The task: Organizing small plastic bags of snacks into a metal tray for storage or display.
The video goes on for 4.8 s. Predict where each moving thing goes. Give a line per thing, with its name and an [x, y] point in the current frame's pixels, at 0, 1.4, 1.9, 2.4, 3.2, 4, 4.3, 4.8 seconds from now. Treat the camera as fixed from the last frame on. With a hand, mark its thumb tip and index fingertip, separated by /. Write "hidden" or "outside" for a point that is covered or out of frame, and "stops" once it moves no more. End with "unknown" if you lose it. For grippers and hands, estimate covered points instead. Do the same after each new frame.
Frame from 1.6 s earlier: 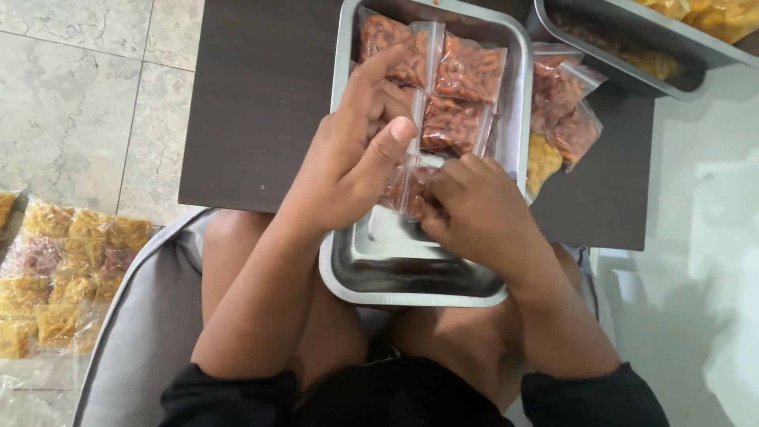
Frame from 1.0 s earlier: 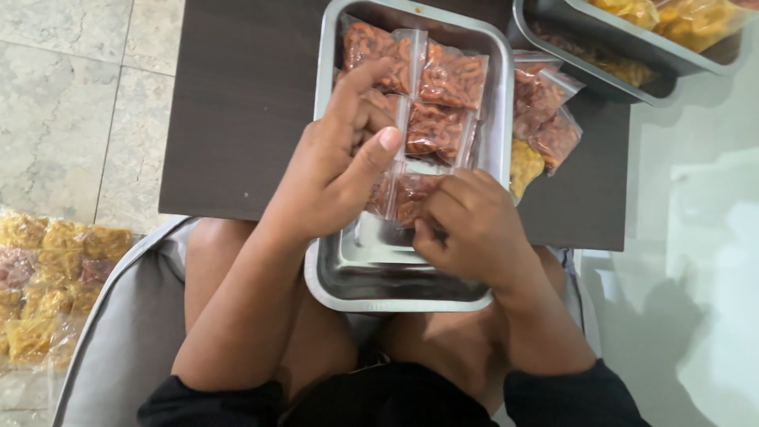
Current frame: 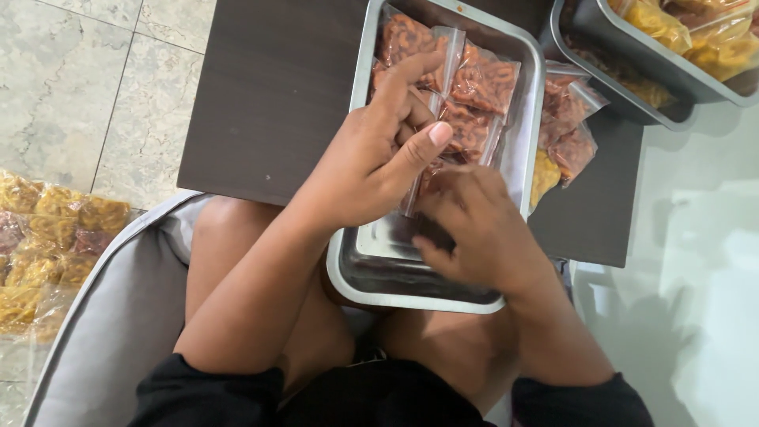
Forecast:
small zip bag of red snacks with an orange piece: [572, 152] [572, 152] [572, 152] [572, 152] [572, 152] [433, 194] [427, 209] [434, 210]
left hand: [445, 132]/[442, 57] [436, 152]/[418, 140] [442, 150]/[423, 133] [441, 144]/[429, 126] [444, 154]/[426, 139] [456, 224]/[446, 175] [420, 203]/[435, 179] [430, 209]/[461, 177]

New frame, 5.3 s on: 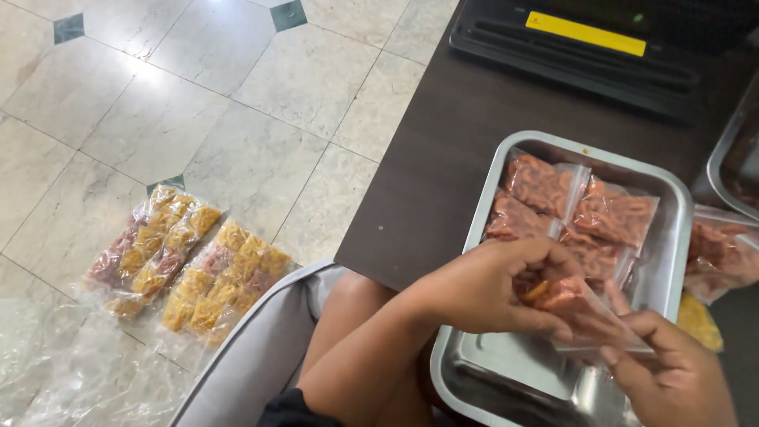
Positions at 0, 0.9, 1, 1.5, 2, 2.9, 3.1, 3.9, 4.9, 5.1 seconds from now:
small zip bag of red snacks with an orange piece: [575, 311] [560, 321] [558, 320] [553, 328] [552, 315] [542, 328] [545, 327] [547, 323] [552, 319] [545, 321]
left hand: [562, 338]/[573, 280] [550, 330]/[595, 294] [551, 337]/[597, 293] [554, 339]/[611, 292] [565, 328]/[573, 300] [549, 312]/[562, 315] [557, 311]/[562, 312] [557, 306]/[552, 303] [538, 309]/[557, 297] [534, 310]/[559, 298]
right hand: [605, 353]/[608, 352] [573, 351]/[586, 345] [578, 345]/[604, 352] [553, 356]/[580, 319] [570, 334]/[588, 314] [611, 334]/[591, 337] [609, 341]/[596, 340] [600, 342]/[581, 344] [599, 337]/[591, 309] [586, 344]/[577, 324]

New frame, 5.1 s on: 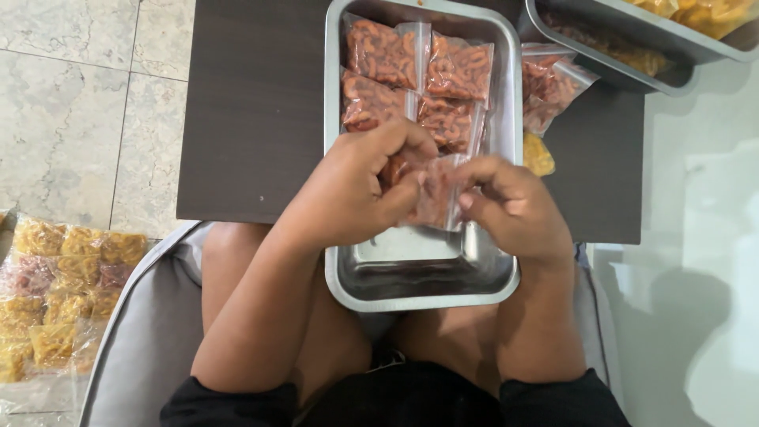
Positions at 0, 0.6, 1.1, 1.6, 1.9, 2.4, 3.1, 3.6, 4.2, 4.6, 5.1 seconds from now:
small zip bag of red snacks with an orange piece: [427, 190] [425, 173] [431, 198] [432, 213] [427, 203] [436, 190] [433, 203] [394, 233] [382, 234] [380, 238] [382, 244]
left hand: [408, 178]/[426, 157] [399, 161]/[419, 144] [400, 188]/[434, 160] [402, 207]/[448, 173] [401, 207]/[449, 172] [400, 178]/[433, 139] [411, 171]/[439, 148] [419, 140]/[422, 114] [421, 148]/[425, 123] stops
right hand: [462, 194]/[451, 179] [460, 197]/[476, 195] [469, 187]/[482, 159] [466, 192]/[463, 180] [473, 198]/[458, 192] [479, 189]/[447, 174] [416, 239]/[427, 167] [395, 277]/[385, 225] [400, 245]/[383, 238] [398, 251]/[387, 241] [398, 258]/[383, 247]

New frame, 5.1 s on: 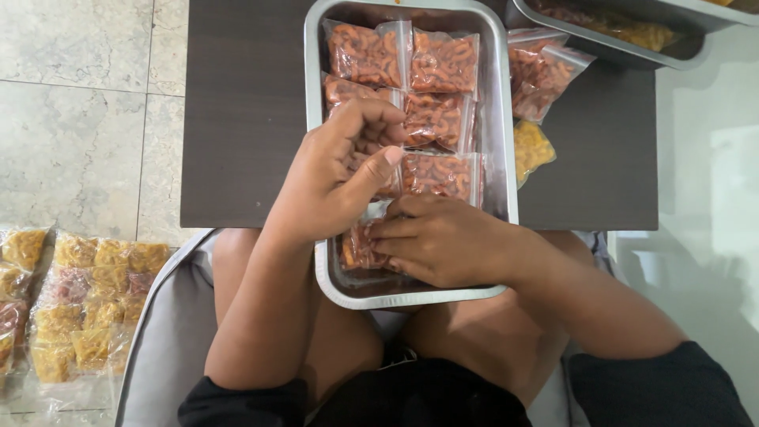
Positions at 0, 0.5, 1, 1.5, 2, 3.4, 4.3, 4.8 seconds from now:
small zip bag of red snacks: [547, 83] [547, 83] [547, 83] [547, 83] [547, 83] [440, 177] [428, 184] [432, 185]
left hand: [396, 151]/[400, 124] [382, 177]/[375, 184] [389, 176]/[384, 172] [376, 169]/[369, 157] [381, 176]/[396, 141] [421, 211]/[418, 186] [391, 196]/[380, 193] [399, 200]/[391, 196]
right hand: [387, 258]/[373, 249] [392, 230]/[389, 186] [405, 198]/[423, 190] [406, 193]/[419, 157] [575, 91]/[572, 65] [451, 205]/[449, 167] [480, 166]/[479, 166] [477, 163]/[473, 161]

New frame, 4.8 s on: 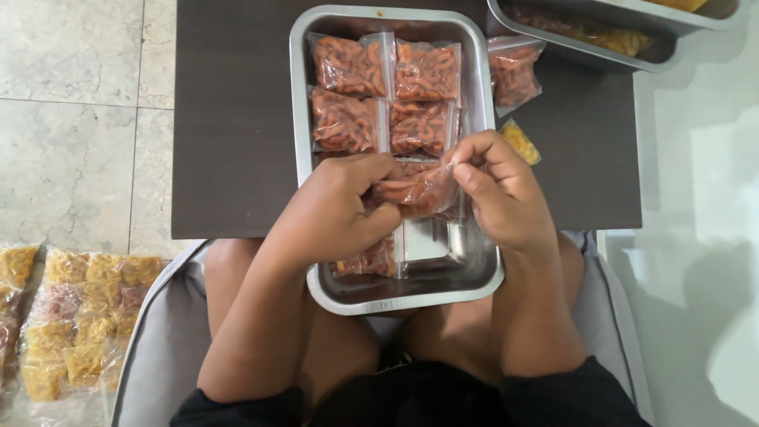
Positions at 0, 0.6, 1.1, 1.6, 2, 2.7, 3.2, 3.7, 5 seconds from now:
small zip bag of red snacks: [417, 190] [409, 179] [414, 192] [417, 179] [414, 167] [404, 166] [411, 193] [416, 197] [414, 202]
left hand: [386, 206]/[377, 202] [374, 190]/[386, 187] [387, 201]/[382, 204] [378, 188]/[379, 183] [378, 177]/[377, 171] [374, 183]/[367, 184] [409, 213]/[376, 202] [405, 213]/[377, 215] [401, 226]/[410, 188]
right hand: [460, 168]/[456, 166] [460, 161]/[454, 164] [453, 166]/[450, 170] [454, 170]/[462, 182] [452, 173]/[454, 195] [456, 180]/[454, 190] [458, 183]/[455, 187] [432, 213]/[404, 187] [439, 197]/[434, 178]

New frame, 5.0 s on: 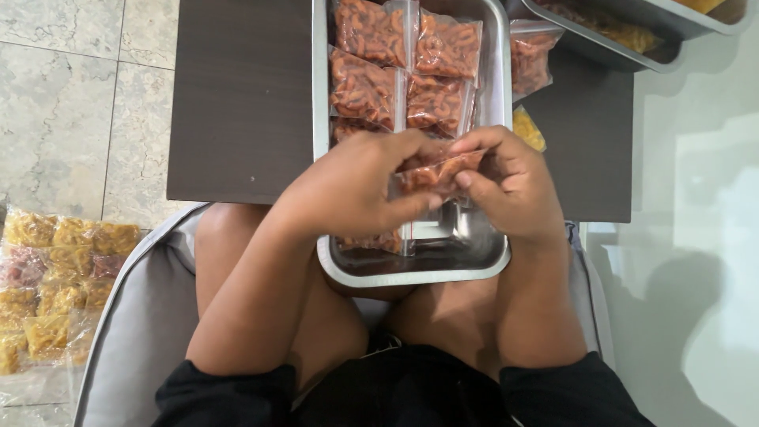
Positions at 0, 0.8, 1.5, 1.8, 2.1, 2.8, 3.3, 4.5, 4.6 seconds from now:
small zip bag of red snacks: [439, 172] [444, 176] [438, 165] [439, 168] [441, 164] [448, 174] [445, 163] [435, 223] [435, 223]
left hand: [424, 196]/[434, 159] [432, 200]/[422, 172] [415, 176]/[432, 128] [426, 178]/[435, 134] [409, 168]/[433, 99] [419, 190]/[427, 176] [419, 183]/[447, 111] [447, 198]/[445, 95] [447, 198]/[445, 95]
right hand: [460, 171]/[457, 151] [457, 176]/[467, 149] [445, 196]/[442, 144] [444, 190]/[452, 128] [438, 190]/[444, 173] [453, 217]/[460, 152] [445, 182]/[455, 127] [446, 213]/[450, 196] [452, 214]/[456, 198]

